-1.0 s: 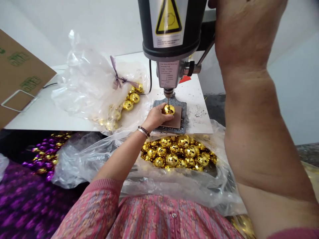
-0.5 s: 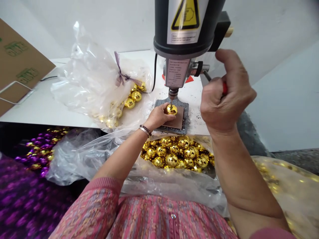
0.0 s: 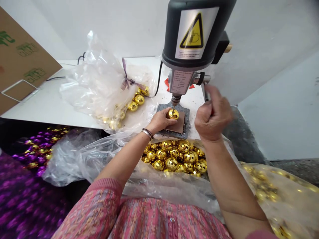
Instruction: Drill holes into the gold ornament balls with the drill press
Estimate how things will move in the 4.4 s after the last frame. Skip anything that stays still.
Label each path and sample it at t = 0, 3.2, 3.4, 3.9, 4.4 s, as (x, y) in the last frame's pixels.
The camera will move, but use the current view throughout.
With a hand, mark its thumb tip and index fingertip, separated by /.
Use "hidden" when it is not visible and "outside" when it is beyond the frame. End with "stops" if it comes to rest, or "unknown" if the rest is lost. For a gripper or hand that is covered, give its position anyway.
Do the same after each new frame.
drill press lever with red knob: (207, 98) hidden (221, 83) (210, 93) (213, 90)

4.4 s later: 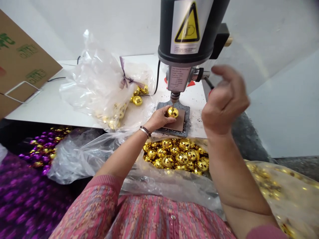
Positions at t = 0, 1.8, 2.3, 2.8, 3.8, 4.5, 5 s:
drill press lever with red knob: (211, 86) hidden hidden hidden (205, 95) (220, 65) (219, 66)
gold ornament ball: (137, 100) (166, 113) (172, 112) (172, 113) (173, 114) (178, 132) hidden
left hand: (175, 120)/(174, 109) (168, 117)/(167, 113) (172, 118)/(172, 112) (175, 119)/(174, 109) (175, 119)/(174, 109) (179, 142)/(180, 128) (133, 112)/(135, 108)

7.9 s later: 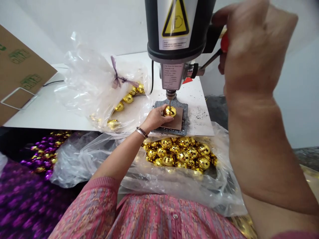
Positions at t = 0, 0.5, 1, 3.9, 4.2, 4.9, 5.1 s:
drill press lever with red knob: (215, 56) (207, 84) (202, 91) hidden (215, 43) (218, 38) (217, 38)
gold ornament ball: (113, 124) (113, 124) (113, 124) hidden (116, 114) (156, 117) (155, 113)
left hand: (173, 119)/(171, 107) (173, 119)/(171, 107) (173, 119)/(172, 109) (111, 128)/(109, 127) (124, 118)/(119, 107) (160, 120)/(160, 108) (159, 118)/(156, 106)
right hand: (244, 5)/(204, 35) (209, 88)/(205, 62) (204, 100)/(198, 78) unknown

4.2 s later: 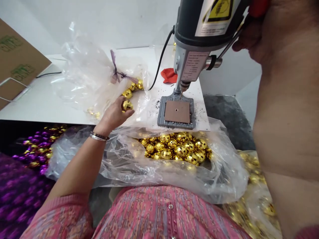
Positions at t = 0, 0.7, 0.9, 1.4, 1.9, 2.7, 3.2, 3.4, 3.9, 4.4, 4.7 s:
drill press lever with red knob: (238, 35) (239, 31) (239, 30) (236, 33) (235, 35) (227, 68) (220, 75) (219, 75) (234, 56) (233, 59) (232, 59)
gold ornament ball: (127, 106) (169, 109) (166, 105) (173, 104) (179, 104) (179, 105) (179, 106) (179, 106) (173, 133) hidden hidden
gold ornament ball: (120, 102) (120, 102) (120, 102) (120, 102) (120, 102) (120, 102) (120, 102) (120, 102) (120, 102) (116, 100) (142, 100)
left hand: (132, 111)/(126, 100) (171, 112)/(169, 102) (169, 111)/(164, 100) (175, 109)/(171, 102) (175, 111)/(177, 103) (178, 113)/(180, 103) (179, 113)/(179, 104) (179, 114)/(179, 104) (170, 133)/(175, 119) (124, 105)/(119, 98) (144, 103)/(146, 101)
right hand: outside outside outside/(247, 3) outside/(242, 8) outside/(242, 10) (240, 49)/(237, 75) (223, 80)/(215, 92) (228, 80)/(214, 90) (261, 18)/(244, 50) (262, 24)/(239, 54) (264, 19)/(236, 55)

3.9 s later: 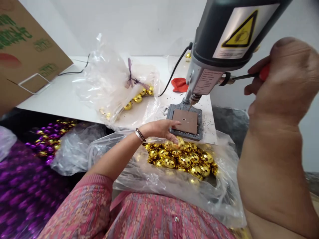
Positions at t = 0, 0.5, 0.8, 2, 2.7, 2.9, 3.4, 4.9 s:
drill press lever with red knob: (249, 76) (247, 78) (246, 79) (248, 78) (240, 87) (238, 88) (230, 96) (256, 48)
gold ornament ball: (128, 106) (126, 103) (151, 105) (183, 114) (186, 115) (186, 115) (186, 116) hidden
left hand: (176, 141)/(181, 127) (133, 108)/(129, 101) (153, 108)/(154, 107) (182, 121)/(183, 112) (184, 122)/(187, 110) (184, 121)/(187, 111) (185, 122)/(187, 111) (164, 129)/(165, 126)
right hand: (279, 45)/(259, 71) (280, 51)/(254, 75) (282, 47)/(251, 76) (274, 45)/(259, 69) (258, 77)/(246, 94) (252, 85)/(241, 98) (238, 101)/(225, 107) (254, 87)/(226, 92)

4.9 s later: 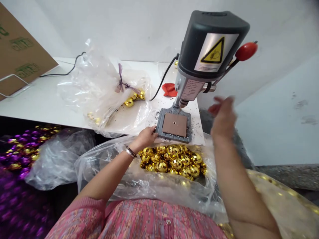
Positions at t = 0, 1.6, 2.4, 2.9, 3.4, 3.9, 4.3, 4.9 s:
drill press lever with red knob: (232, 64) (232, 64) (232, 64) (232, 64) (232, 64) (226, 65) (218, 92) (214, 97)
gold ornament ball: (129, 102) (152, 106) (172, 117) (176, 118) stops
left hand: (156, 133)/(157, 130) (150, 103)/(152, 106) (172, 124)/(172, 116) (177, 124)/(177, 116) (178, 124)/(177, 117) stops
right hand: (231, 95)/(210, 98) (191, 122)/(185, 122) (197, 124)/(187, 124) (195, 124)/(187, 124) (219, 106)/(207, 109) (224, 18)/(241, 47) (229, 87)/(224, 92) (219, 104)/(212, 94)

